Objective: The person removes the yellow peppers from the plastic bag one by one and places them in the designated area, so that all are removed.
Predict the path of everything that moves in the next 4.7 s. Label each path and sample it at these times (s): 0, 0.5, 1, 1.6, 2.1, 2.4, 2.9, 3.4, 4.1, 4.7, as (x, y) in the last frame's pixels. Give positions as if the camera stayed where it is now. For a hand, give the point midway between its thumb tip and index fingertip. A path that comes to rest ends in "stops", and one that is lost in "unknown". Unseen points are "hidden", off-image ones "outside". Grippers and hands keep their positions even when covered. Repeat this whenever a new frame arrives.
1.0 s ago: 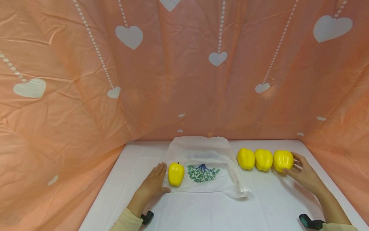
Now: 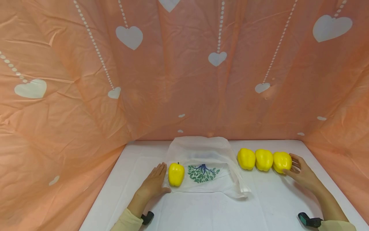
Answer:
right hand: (285, 162) (285, 162) (287, 161) (285, 157) (276, 155) (269, 154) (255, 156) (240, 159) (218, 163) (202, 169)

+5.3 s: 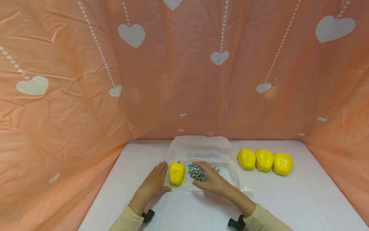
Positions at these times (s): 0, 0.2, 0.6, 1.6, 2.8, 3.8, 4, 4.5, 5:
yellow bell pepper: (176, 173) (176, 173) (176, 173) (176, 172) (178, 172) (191, 169) (194, 168) (204, 166) (217, 164)
right hand: (190, 173) (187, 174) (182, 175) (176, 173) (178, 173) (191, 169) (195, 169) (205, 167) (218, 166)

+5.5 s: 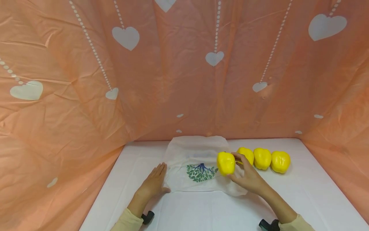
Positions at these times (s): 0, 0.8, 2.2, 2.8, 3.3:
yellow bell pepper: (226, 164) (243, 162) (277, 158) (289, 157) (298, 158)
right hand: (227, 165) (246, 163) (279, 159) (292, 159) (302, 159)

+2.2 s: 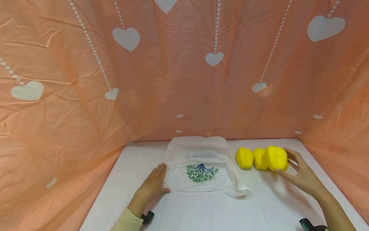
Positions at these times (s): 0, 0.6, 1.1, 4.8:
yellow bell pepper: (276, 158) (288, 158) (297, 158) hidden
right hand: (278, 159) (292, 159) (301, 159) unknown

